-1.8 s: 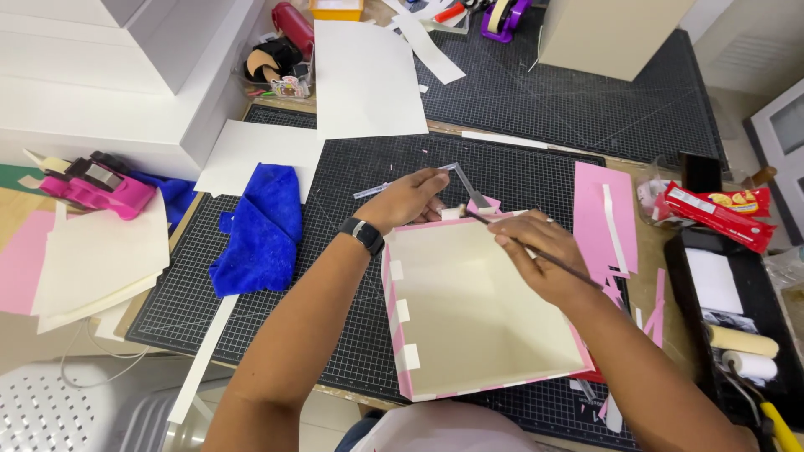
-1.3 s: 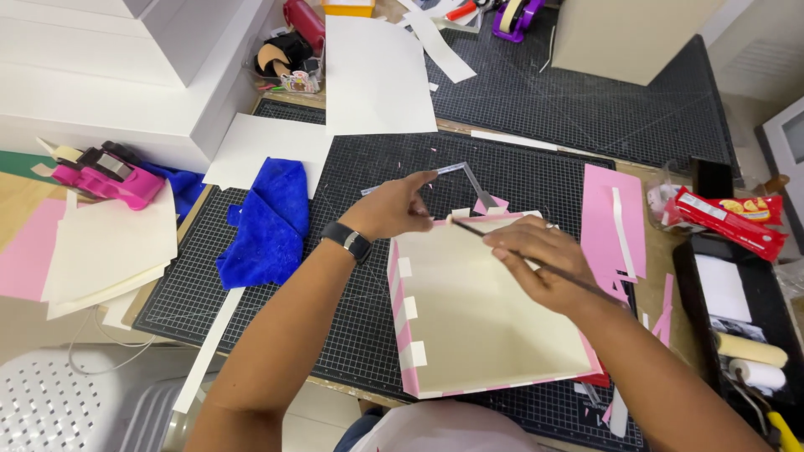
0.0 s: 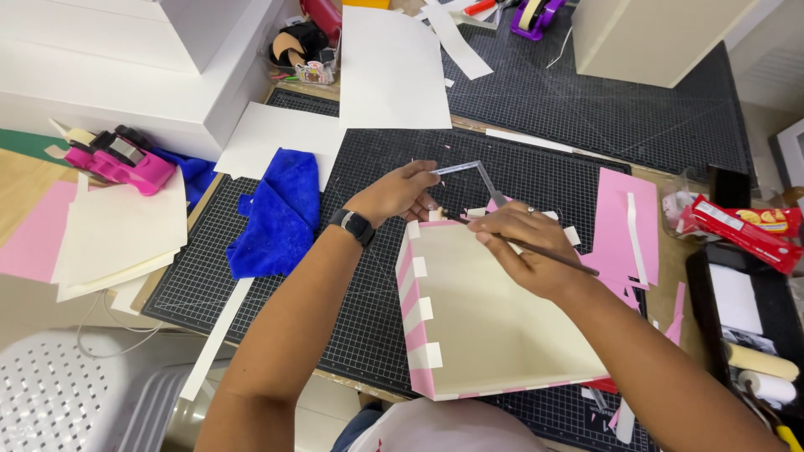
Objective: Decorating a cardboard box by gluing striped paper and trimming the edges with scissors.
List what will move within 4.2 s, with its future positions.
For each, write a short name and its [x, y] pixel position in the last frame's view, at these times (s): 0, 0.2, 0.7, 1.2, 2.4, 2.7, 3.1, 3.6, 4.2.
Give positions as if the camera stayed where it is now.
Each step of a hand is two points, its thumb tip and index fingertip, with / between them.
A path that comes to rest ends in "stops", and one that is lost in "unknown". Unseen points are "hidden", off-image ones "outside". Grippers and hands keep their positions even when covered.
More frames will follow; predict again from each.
pink and white striped cardboard box: [495, 308] [494, 308] [494, 308] [497, 308] [487, 305] [487, 305] [487, 305] [487, 305] [473, 301]
long brown glue brush: [520, 245] [505, 240] [514, 248] [534, 249] outside [792, 431] outside outside outside
blue cloth: [275, 217] [275, 217] [275, 217] [275, 217] [278, 221] [280, 223] [273, 228] [302, 224] [279, 244]
left hand: [438, 175]/[432, 168] [438, 172]/[434, 168] [439, 172]/[434, 167] [436, 167]/[434, 164] [242, 233]/[237, 216] [261, 243]/[246, 205] [246, 214]/[239, 232] [309, 203]/[282, 172] [480, 225]/[494, 225]
right hand: [479, 235]/[473, 234] [468, 231]/[464, 231] [476, 237]/[473, 238] [487, 237]/[482, 236] outside [758, 405]/[760, 399] outside [665, 400]/[666, 386] [565, 397]/[559, 374]

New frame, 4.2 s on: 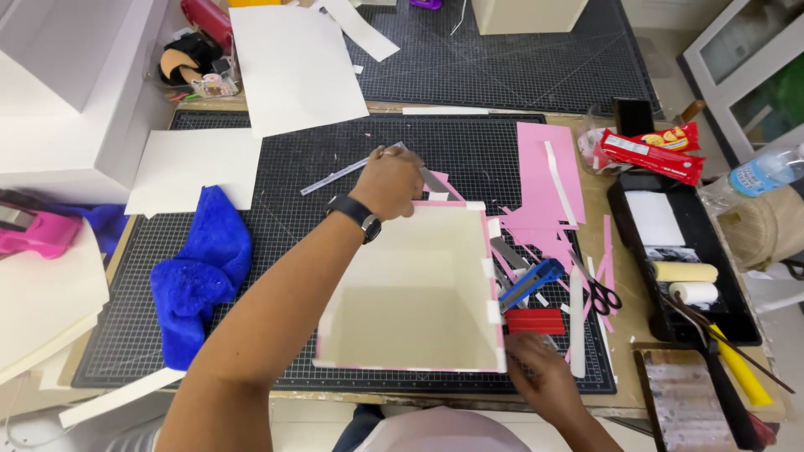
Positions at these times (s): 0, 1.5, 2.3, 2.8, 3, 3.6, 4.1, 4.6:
pink and white striped cardboard box: [410, 286] [365, 260] [360, 265] [359, 270] [359, 272] [361, 263] [363, 265] [360, 259]
white bone folder: [577, 320] [578, 319] [477, 344] [481, 342] [475, 367] [495, 307] [497, 319] [507, 281]
left hand: [401, 210]/[413, 207] [350, 371]/[381, 282] [432, 324]/[399, 237] [420, 278]/[401, 240] [459, 284]/[416, 225] [441, 283]/[412, 207] [475, 242]/[439, 220] [454, 246]/[443, 209]
right hand: [511, 356]/[501, 336] [566, 310]/[589, 304] [481, 354]/[472, 313] [473, 346]/[450, 309] [474, 366]/[457, 328] [487, 309]/[479, 284] [492, 321]/[480, 293] [504, 282]/[497, 258]

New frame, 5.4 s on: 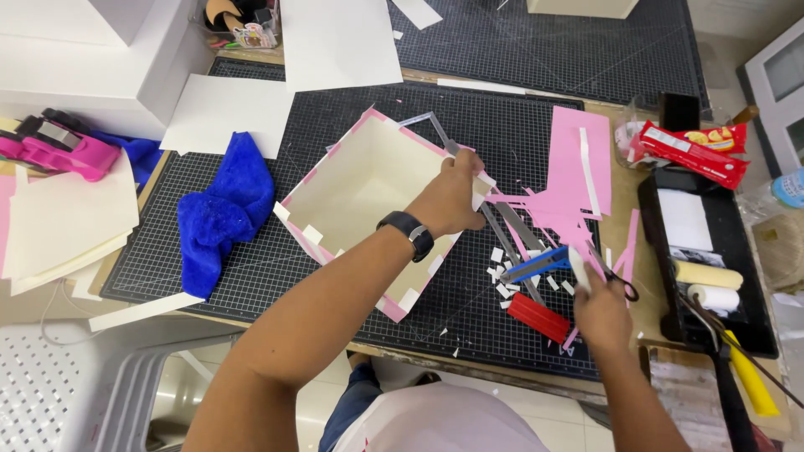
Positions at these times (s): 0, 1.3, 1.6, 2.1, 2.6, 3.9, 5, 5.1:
pink and white striped cardboard box: [378, 210] [366, 211] [367, 212] [364, 215] [366, 214] [375, 215] [359, 210] [359, 210]
white bone folder: [584, 281] [561, 296] [561, 296] [561, 296] [561, 296] [574, 295] [437, 305] [433, 301]
left hand: [482, 231]/[478, 176] [404, 271]/[394, 264] [403, 280]/[395, 255] [368, 288]/[360, 274] [368, 282]/[357, 275] [341, 154]/[364, 93] [416, 251]/[418, 184] [409, 238]/[410, 179]
right hand: [578, 288]/[587, 265] [434, 260]/[432, 256] [434, 265]/[434, 257] [437, 262]/[438, 255] [435, 263]/[441, 256] [574, 310]/[580, 304] [446, 327]/[446, 302] [443, 322]/[443, 298]

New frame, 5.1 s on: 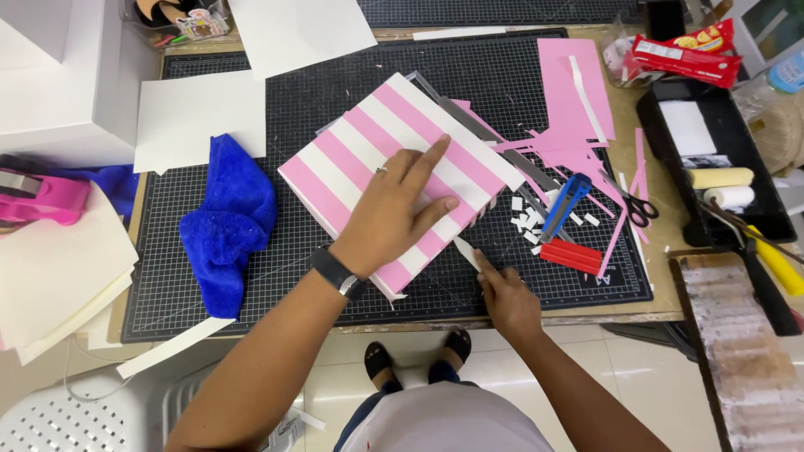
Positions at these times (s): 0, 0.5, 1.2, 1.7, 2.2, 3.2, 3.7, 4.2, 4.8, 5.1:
pink and white striped cardboard box: [397, 183] [396, 182] [393, 182] [392, 187] [392, 187] [391, 191] [393, 193] [393, 193] [375, 177] [391, 204]
white bone folder: [472, 260] [468, 256] [441, 277] [442, 278] [426, 293] [441, 280] [458, 262] [436, 284] [539, 276] [595, 266]
left hand: [457, 201]/[445, 139] [454, 196]/[444, 139] [451, 193]/[443, 138] [450, 193]/[441, 139] [449, 193]/[438, 141] [448, 194]/[441, 141] [450, 195]/[441, 141] [472, 218]/[457, 149] [413, 184]/[458, 130] [325, 127]/[348, 28]
right hand: [482, 278]/[476, 256] [474, 271]/[470, 248] [454, 299]/[447, 273] [456, 297]/[449, 272] [437, 315]/[431, 289] [455, 298]/[451, 271] [472, 273]/[469, 249] [453, 297]/[447, 272] [540, 289]/[549, 258] [593, 284]/[597, 276]

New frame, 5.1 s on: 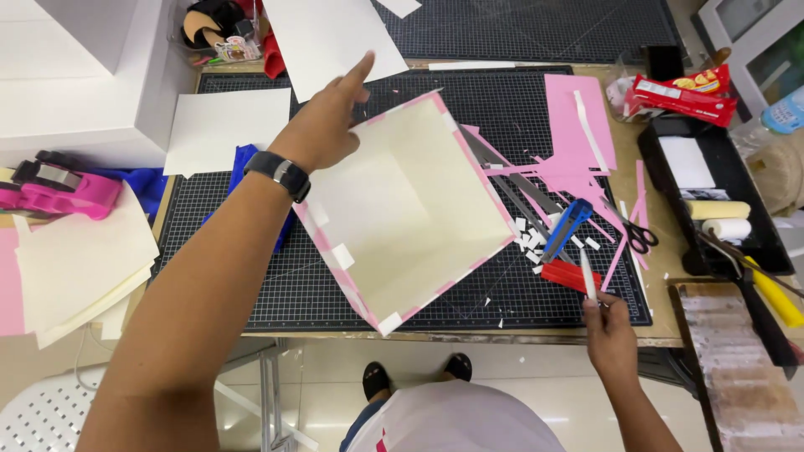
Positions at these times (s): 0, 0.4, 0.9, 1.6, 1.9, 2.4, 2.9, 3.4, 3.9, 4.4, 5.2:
pink and white striped cardboard box: [400, 211] [440, 225] [465, 228] [446, 241] [447, 235] [449, 235] [458, 238] [465, 231] stops
long brown glue brush: [754, 267] [754, 267] [754, 267] [749, 273] [751, 278] [761, 222] [716, 178] [730, 180] [730, 164] [609, 181] [546, 153]
white bone folder: [589, 281] [540, 265] [570, 280] stops
left hand: [344, 138]/[371, 52] [366, 205]/[361, 138] [412, 201]/[398, 116] [432, 154]/[451, 114] [468, 168]/[488, 119] [464, 150]/[479, 114] [466, 147]/[478, 113] [429, 167]/[447, 104] [403, 173]/[418, 107] [469, 147]/[475, 93] [453, 104]/[460, 104]
right hand: [589, 302]/[595, 296] [539, 289]/[538, 263] [586, 258]/[590, 245] [794, 274]/outside [784, 272]/outside [776, 212]/[779, 215] [723, 160]/[720, 173] [734, 162]/[735, 180] [759, 151]/[737, 160] [586, 160]/[576, 162] [519, 135]/[515, 142]

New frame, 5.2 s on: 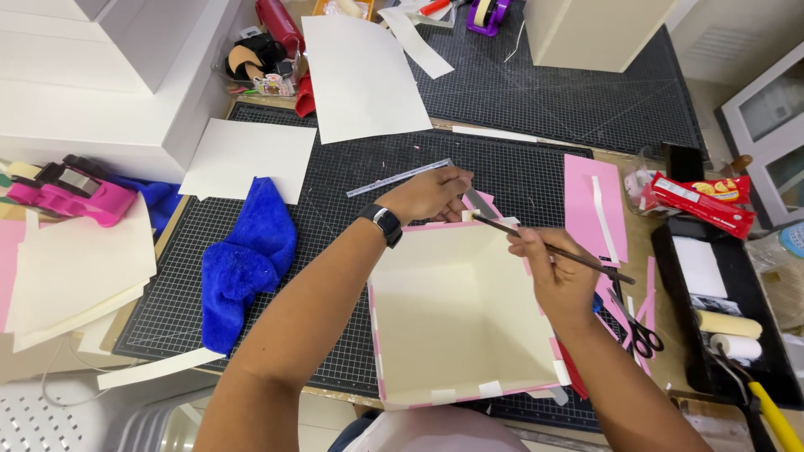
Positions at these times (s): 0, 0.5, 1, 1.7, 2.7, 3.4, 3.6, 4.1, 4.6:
long brown glue brush: [550, 247] [565, 245] [547, 244] [510, 248] [514, 248] [514, 250] [514, 246] [526, 236] [535, 231]
left hand: [465, 181]/[472, 179] [465, 179]/[469, 176] [466, 177]/[468, 175] [431, 175]/[430, 174] stops
right hand: [524, 232]/[519, 238] [539, 227]/[531, 231] [524, 228]/[518, 230] [476, 233]/[475, 235] [484, 235]/[481, 236] [490, 238]/[484, 240] [489, 237]/[484, 237] [500, 227]/[490, 231] [511, 221]/[499, 223]

